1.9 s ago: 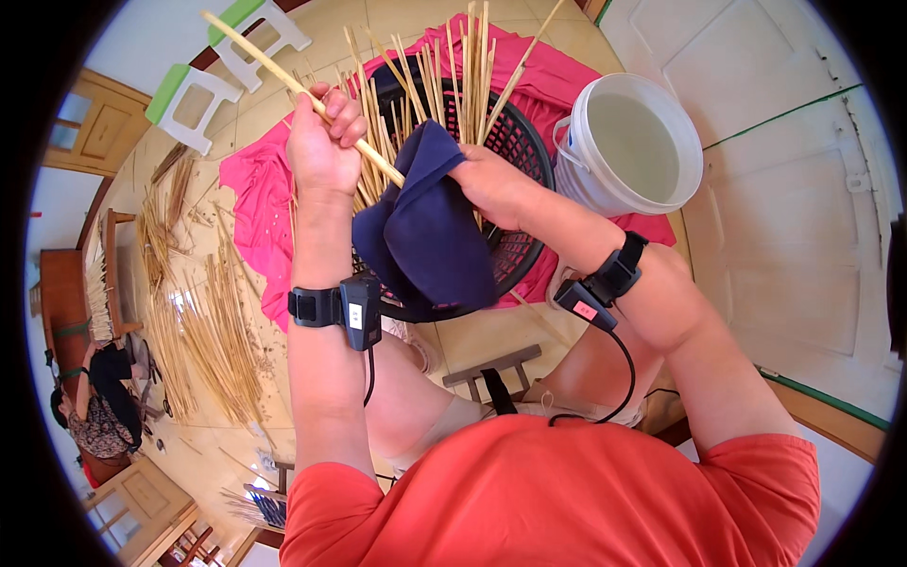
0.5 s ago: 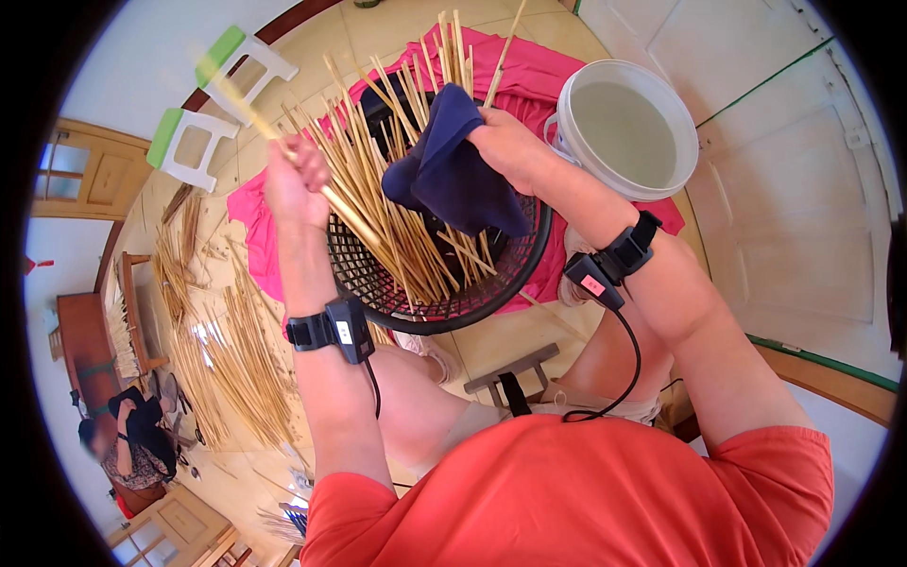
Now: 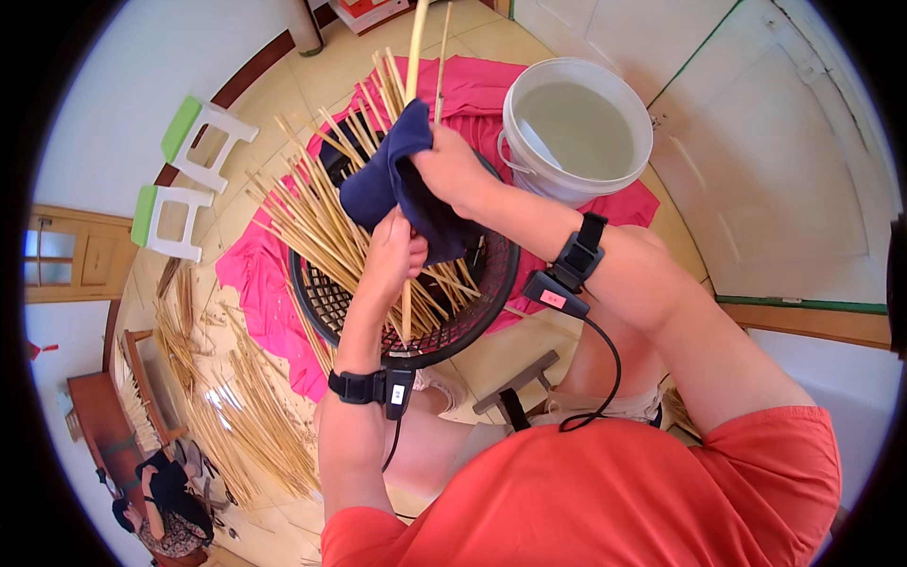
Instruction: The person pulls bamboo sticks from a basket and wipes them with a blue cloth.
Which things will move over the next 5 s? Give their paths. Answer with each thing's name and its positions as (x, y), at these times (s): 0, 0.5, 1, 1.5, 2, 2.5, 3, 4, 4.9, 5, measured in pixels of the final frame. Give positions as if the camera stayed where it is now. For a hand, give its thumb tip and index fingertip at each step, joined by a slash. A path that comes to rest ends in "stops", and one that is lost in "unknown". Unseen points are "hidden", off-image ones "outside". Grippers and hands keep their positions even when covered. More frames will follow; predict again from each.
dark blue cloth: (400, 181) (461, 86) (457, 97) (397, 224) (412, 278) (416, 279) (403, 263) (437, 196) (432, 192) (435, 189)
pale yellow bamboo stick: (408, 170) (415, 171) (420, 180) (396, 186) (347, 233) (294, 207) (265, 206) (328, 383) hidden hidden
left hand: (404, 200)/(410, 231) (402, 217)/(392, 241) (413, 215)/(415, 215) (299, 193)/(321, 196) (278, 193)/(294, 197) (274, 199)/(299, 192) (280, 200)/(296, 199) (340, 396)/(342, 396) (260, 345)/(265, 342) (256, 318)/(262, 316)
right hand: (407, 141)/(401, 146) (498, 31)/(484, 30) (474, 52)/(460, 50) (388, 173)/(384, 184) (387, 261)/(389, 269) (388, 248)/(388, 256) (382, 236)/(375, 240) (419, 136)/(412, 144) (428, 121)/(413, 126) (438, 118)/(422, 126)

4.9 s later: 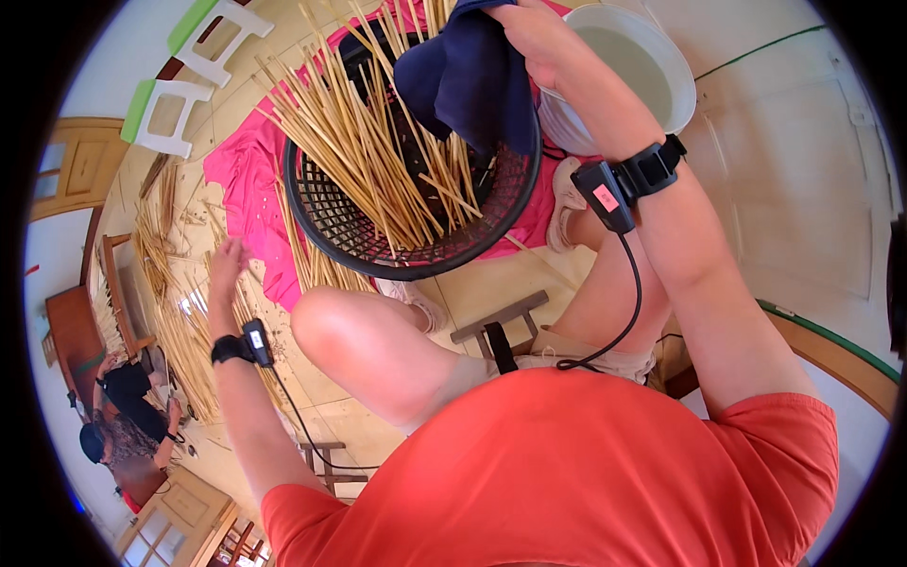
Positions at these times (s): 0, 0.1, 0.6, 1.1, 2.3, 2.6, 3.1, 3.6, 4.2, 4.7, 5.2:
dark blue cloth: (468, 78) (471, 75) (491, 61) (524, 54) (529, 46) (534, 46) (534, 42) (532, 46) (526, 48) (476, 62) (412, 39)
tan bamboo stick: (537, 259) (537, 259) (537, 259) (537, 259) (528, 256) (528, 248) (513, 244) (548, 244) (475, 161) (424, 106) (439, 117)
left hand: (238, 238)/(244, 235) (238, 204)/(245, 203) (438, 153)/(439, 166) (523, 259)/(519, 253) (533, 280)/(533, 261) (513, 265)/(510, 250) (501, 242)/(492, 233) (543, 255)/(541, 250) (431, 105)/(432, 93) (369, 44)/(391, 35) (415, 49)/(428, 42)
right hand: (482, 5)/(463, 8) (493, 5)/(473, 11) outside outside outside outside outside outside outside (468, 15)/(454, 26) (417, 25)/(408, 23)

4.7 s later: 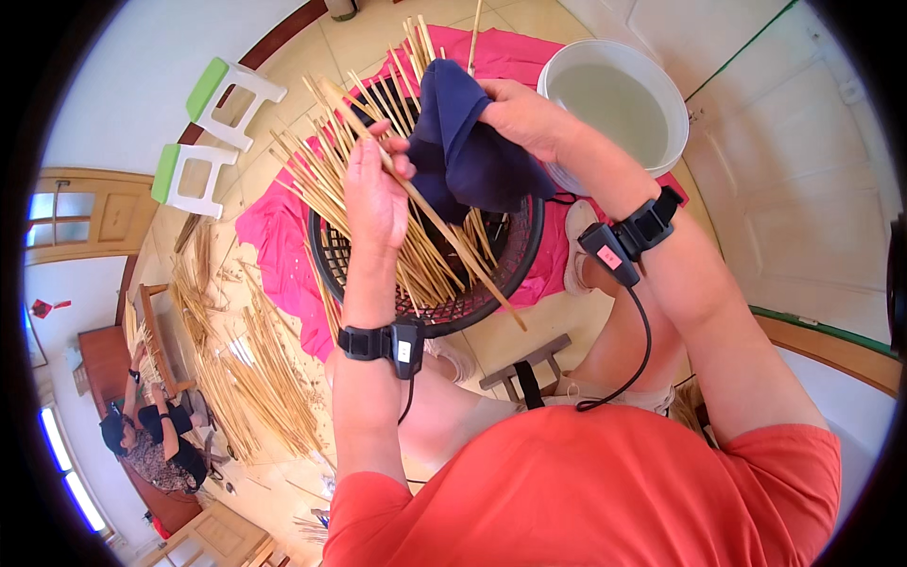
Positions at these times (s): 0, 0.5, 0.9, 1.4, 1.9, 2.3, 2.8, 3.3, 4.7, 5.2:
dark blue cloth: (468, 145) (403, 133) (374, 108) (407, 101) (431, 102) (423, 89) (435, 104) (432, 79) (435, 109) (428, 119)
tan bamboo stick: (422, 204) (445, 228) (428, 190) (457, 200) (465, 188) (462, 192) (457, 193) (462, 188) (462, 192) (447, 202)
left hand: (366, 138)/(386, 125) (408, 143)/(419, 133) (417, 146)/(419, 148) (452, 148)/(448, 152) (456, 151)/(475, 151) (440, 142)/(457, 137) (434, 137)/(461, 146) (450, 142)/(457, 148) (451, 144)/(464, 145) (434, 136)/(439, 138)
right hand: (452, 99)/(443, 107) (405, 121)/(397, 116) (410, 94)/(400, 92) (426, 69)/(413, 66) (476, 38)/(442, 62) (435, 58)/(422, 54) (454, 52)/(435, 75) (444, 49)/(434, 38) (452, 50)/(440, 62) (434, 93)/(424, 103)

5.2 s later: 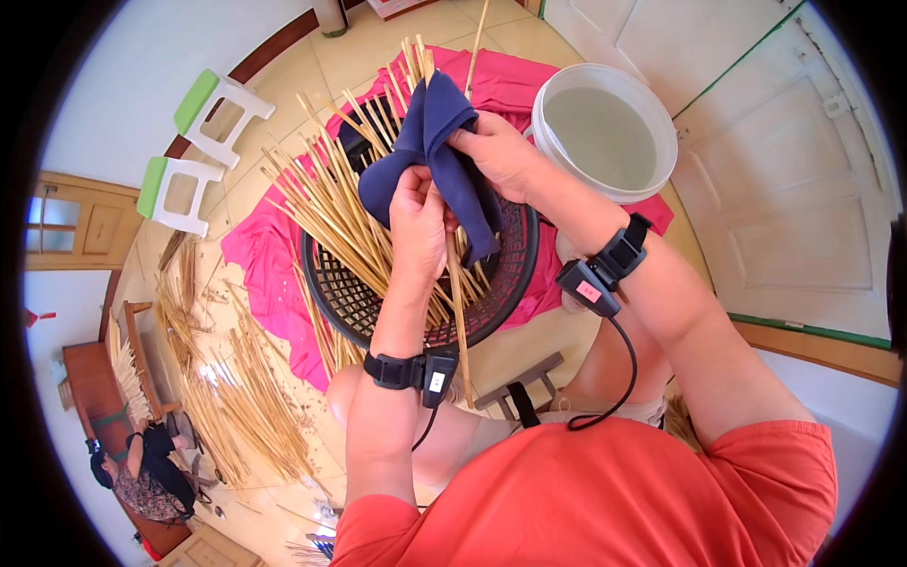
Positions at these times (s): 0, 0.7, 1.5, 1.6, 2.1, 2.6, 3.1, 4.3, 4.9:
dark blue cloth: (432, 153) (452, 129) (458, 123) (446, 136) (444, 156) (441, 160) (478, 109) (460, 124) (481, 104)
tan bamboo stick: (449, 234) (469, 190) (467, 191) (458, 193) (446, 186) (450, 201) (487, 199) (459, 186) (482, 192)
left hand: (438, 170)/(442, 172) (476, 199)/(477, 200) (478, 202)/(469, 208) (466, 204)/(459, 209) (452, 195)/(455, 190) (453, 190)/(449, 186) (493, 214)/(487, 220) (468, 193)/(465, 198) (489, 205)/(485, 209)
right hand: (440, 129)/(428, 138) (483, 77)/(455, 91) (479, 81)/(463, 89) (461, 105)/(447, 114) (477, 108)/(442, 125) (442, 133)/(428, 134) (506, 52)/(487, 61) (465, 94)/(447, 95) (501, 60)/(481, 69)

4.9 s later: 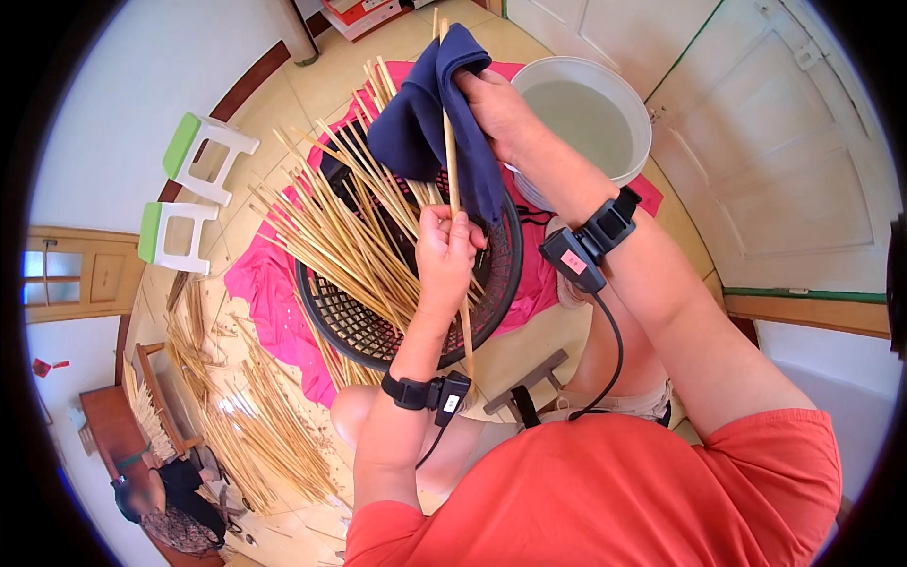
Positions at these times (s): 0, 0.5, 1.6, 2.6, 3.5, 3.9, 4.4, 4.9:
dark blue cloth: (439, 116) (393, 183) (388, 180) (397, 176) (423, 122) (385, 184) (420, 138) (405, 163)
tan bamboo stick: (455, 203) (403, 200) (405, 190) (402, 197) (439, 201) (407, 199) (426, 195) (418, 190)
left hand: (463, 215)/(461, 218) (416, 202)/(424, 202) (412, 203)/(431, 204) (401, 202)/(426, 214) (441, 209)/(456, 229) (405, 201)/(425, 210) (424, 204)/(438, 207) (415, 204)/(437, 207)
right hand: (452, 68)/(434, 81) (391, 154)/(383, 166) (406, 158)/(393, 173) (400, 161)/(389, 172) (436, 74)/(420, 87) (399, 145)/(387, 156) (430, 91)/(413, 103) (419, 110)/(402, 117)

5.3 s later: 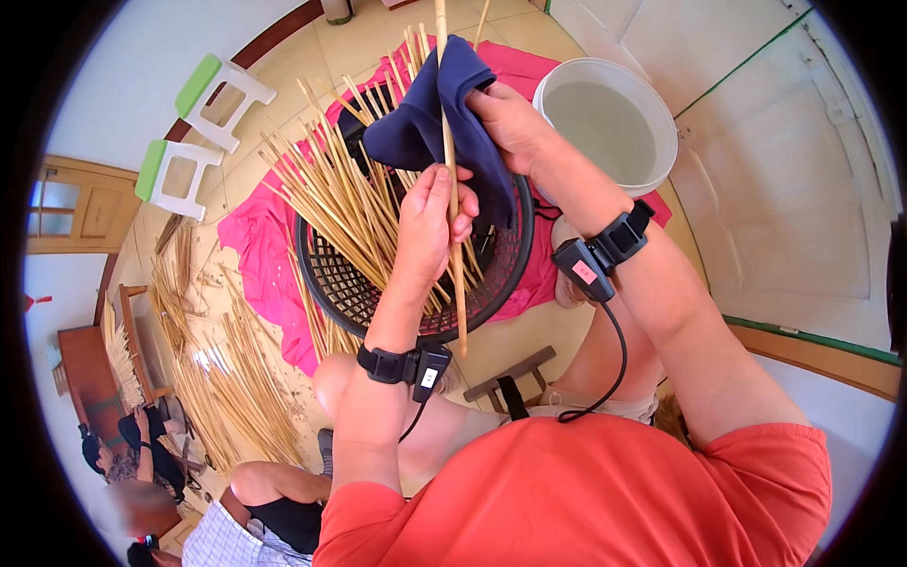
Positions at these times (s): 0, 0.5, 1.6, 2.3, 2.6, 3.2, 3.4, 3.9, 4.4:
dark blue cloth: (442, 120) (459, 113) (465, 112) (434, 149) (480, 109) (500, 92) (456, 120) (456, 131) (431, 126)
tan bamboo stick: (451, 170) (461, 172) (450, 162) (440, 177) (491, 183) (487, 178) (463, 167) (485, 178) (438, 163)
left hand: (442, 169)/(466, 176) (462, 177)/(479, 184) (457, 178)/(468, 180) (441, 167)/(446, 172) (493, 196)/(490, 201) (488, 194)/(488, 203) (468, 173)/(472, 183) (488, 202)/(502, 225) (440, 175)/(453, 179)
right hand: (457, 81)/(442, 94) (479, 62)/(460, 73) (488, 58)/(459, 77) (443, 126)/(431, 131) (527, 33)/(515, 35) (534, 32)/(518, 33) (478, 73)/(463, 81) (478, 68)/(466, 79) (441, 99)/(426, 101)

